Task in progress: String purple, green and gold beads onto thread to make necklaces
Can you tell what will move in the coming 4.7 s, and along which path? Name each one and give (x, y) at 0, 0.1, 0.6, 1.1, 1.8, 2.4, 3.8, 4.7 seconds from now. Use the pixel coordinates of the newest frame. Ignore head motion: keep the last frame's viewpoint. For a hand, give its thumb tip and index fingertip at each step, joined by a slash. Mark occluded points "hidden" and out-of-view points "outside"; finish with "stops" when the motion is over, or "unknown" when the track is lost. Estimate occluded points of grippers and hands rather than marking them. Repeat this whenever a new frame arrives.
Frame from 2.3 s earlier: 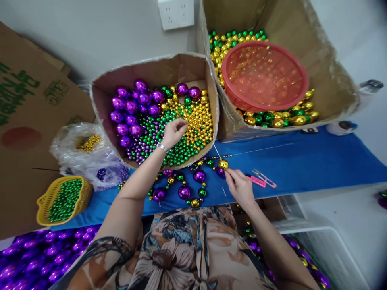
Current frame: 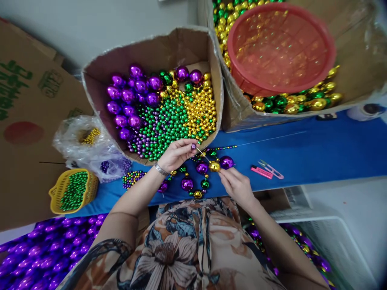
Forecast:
purple, green and gold bead necklace: (196, 177) (196, 177) (203, 177) (198, 168) (203, 176) (209, 179) (204, 188) (205, 188)
small purple bead: (193, 147) (194, 147) (220, 151) hidden hidden hidden hidden hidden
long beading needle: (203, 155) (204, 155) (227, 155) (256, 155) (305, 153) (295, 154) (307, 164) (307, 164)
left hand: (193, 146)/(197, 141) (194, 147)/(198, 142) (223, 154)/(222, 147) (237, 177)/(239, 178) (241, 171)/(236, 174) (233, 161)/(231, 164) (232, 139)/(228, 146) (229, 124)/(236, 139)
right hand: (221, 175)/(217, 172) (221, 175)/(216, 172) (244, 168)/(240, 164) (237, 181)/(234, 177) (301, 150)/(293, 157) (303, 146)/(302, 151) (288, 149)/(279, 146) (181, 156)/(174, 155)

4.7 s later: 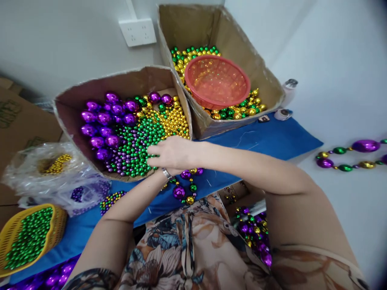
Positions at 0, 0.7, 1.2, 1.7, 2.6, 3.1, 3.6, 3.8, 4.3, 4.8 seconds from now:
purple, green and gold bead necklace: (186, 184) (183, 178) (185, 179) (184, 179) (183, 177) (183, 176) (183, 177) (181, 175) (191, 171) (175, 181)
left hand: (197, 131)/(203, 141) (197, 154)/(201, 150) (193, 153)/(198, 149) (197, 155)/(202, 151) (175, 149)/(174, 156) (184, 144)/(184, 151) (194, 136)/(195, 144) (206, 116)/(205, 128) outside/(237, 35) unknown
right hand: (162, 160)/(156, 161) (205, 147)/(200, 149) (202, 152)/(199, 155) (203, 147)/(197, 149) (211, 159)/(208, 163) (217, 129)/(211, 138) (212, 141)/(208, 142) (214, 137)/(207, 135) (238, 71)/(240, 99) unknown

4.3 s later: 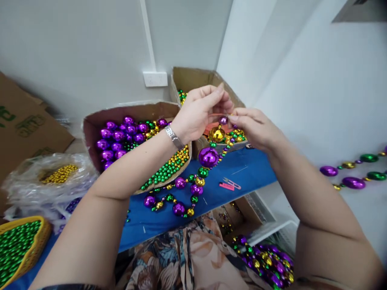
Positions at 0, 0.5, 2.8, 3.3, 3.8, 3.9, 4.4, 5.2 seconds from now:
purple, green and gold bead necklace: (197, 173) (196, 166) (193, 131) (190, 147) (191, 170) (192, 171) (187, 176) (183, 183)
small purple bead: (224, 121) (241, 48) (216, 3) (203, 67) (201, 116) (201, 117) (198, 125) hidden
left hand: (224, 81)/(226, 100) outside outside (195, 13)/(188, 15) (213, 83)/(206, 100) (214, 87)/(209, 102) (202, 98)/(200, 109) (202, 128)/(195, 136)
right hand: (227, 115)/(229, 128) (261, 33)/(260, 74) outside/(251, 28) (224, 70)/(224, 83) (207, 120)/(212, 118) (206, 122)/(213, 118) (207, 130)/(206, 127) (203, 132)/(204, 132)

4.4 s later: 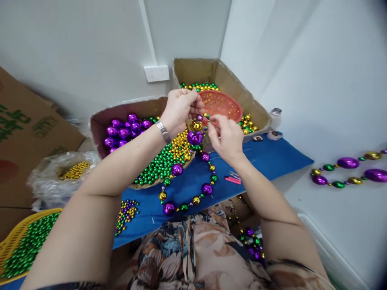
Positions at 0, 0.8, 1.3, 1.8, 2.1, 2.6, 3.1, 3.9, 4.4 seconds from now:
purple, green and gold bead necklace: (190, 171) (187, 177) (187, 176) (192, 179) (193, 191) (200, 189) (195, 189) (189, 187) (187, 186)
left hand: (203, 89)/(201, 101) (204, 121)/(197, 129) (206, 123)/(198, 130) (215, 137)/(208, 144) (223, 153)/(214, 159) (215, 163)/(209, 169) (202, 166)/(197, 173) (190, 159)/(188, 166) (185, 157)/(185, 163)
right hand: (209, 123)/(209, 120) (206, 126)/(207, 125) (218, 146)/(218, 134) (211, 145)/(208, 146) (219, 148)/(217, 147) (215, 156)/(214, 159) (202, 172)/(200, 174) (201, 155)/(199, 156) (194, 156)/(195, 159)

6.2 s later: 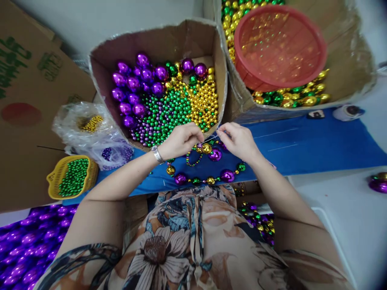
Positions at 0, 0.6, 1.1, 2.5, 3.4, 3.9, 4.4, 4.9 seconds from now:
small purple bead: (200, 146) (204, 139) (208, 133) hidden hidden hidden hidden hidden
left hand: (197, 138)/(203, 143) (210, 140)/(214, 136) (173, 116)/(177, 132) (207, 137)/(210, 144) (202, 133)/(201, 140) (202, 133)/(201, 140) (205, 136)/(202, 143) (202, 133)/(201, 140)
right hand: (218, 132)/(219, 136) (211, 143)/(215, 147) (260, 124)/(253, 133) (210, 129)/(207, 129) (222, 144)/(225, 132) (206, 147)/(204, 147) (194, 147)/(195, 147) (201, 150)/(206, 153)

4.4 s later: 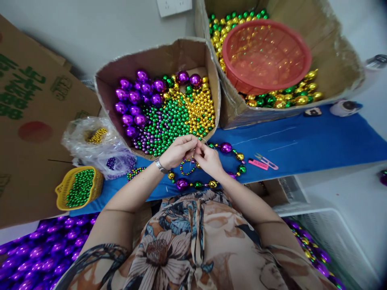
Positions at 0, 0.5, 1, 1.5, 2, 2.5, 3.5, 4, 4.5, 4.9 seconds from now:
purple, green and gold bead necklace: (204, 172) (204, 172) (203, 169) (205, 164) (208, 165) (208, 175) (221, 168) (223, 166) (218, 165) (218, 167)
small purple bead: hidden hidden hidden hidden (204, 168) hidden hidden (224, 153) (223, 156) (224, 158)
pink thread snips: (267, 162) (267, 162) (267, 162) (267, 162) (267, 162) (267, 162) (266, 160) (265, 159) (232, 156) (229, 157)
left hand: (201, 140)/(199, 148) (198, 138)/(199, 144) (194, 140)/(192, 146) (186, 133)/(182, 144) (189, 154)/(184, 162) (209, 147)/(211, 156) (222, 155)/(223, 151) (226, 159)/(226, 150) (225, 160)/(229, 148) (226, 163)/(232, 150)
right hand: (193, 152)/(194, 152) (199, 154)/(205, 157) (222, 154)/(220, 158) (250, 148)/(248, 153) (234, 160)/(234, 166) (211, 161)/(210, 160) (257, 116)/(250, 123) (268, 161)/(267, 158) (238, 159)/(232, 158) (231, 159)/(225, 159)

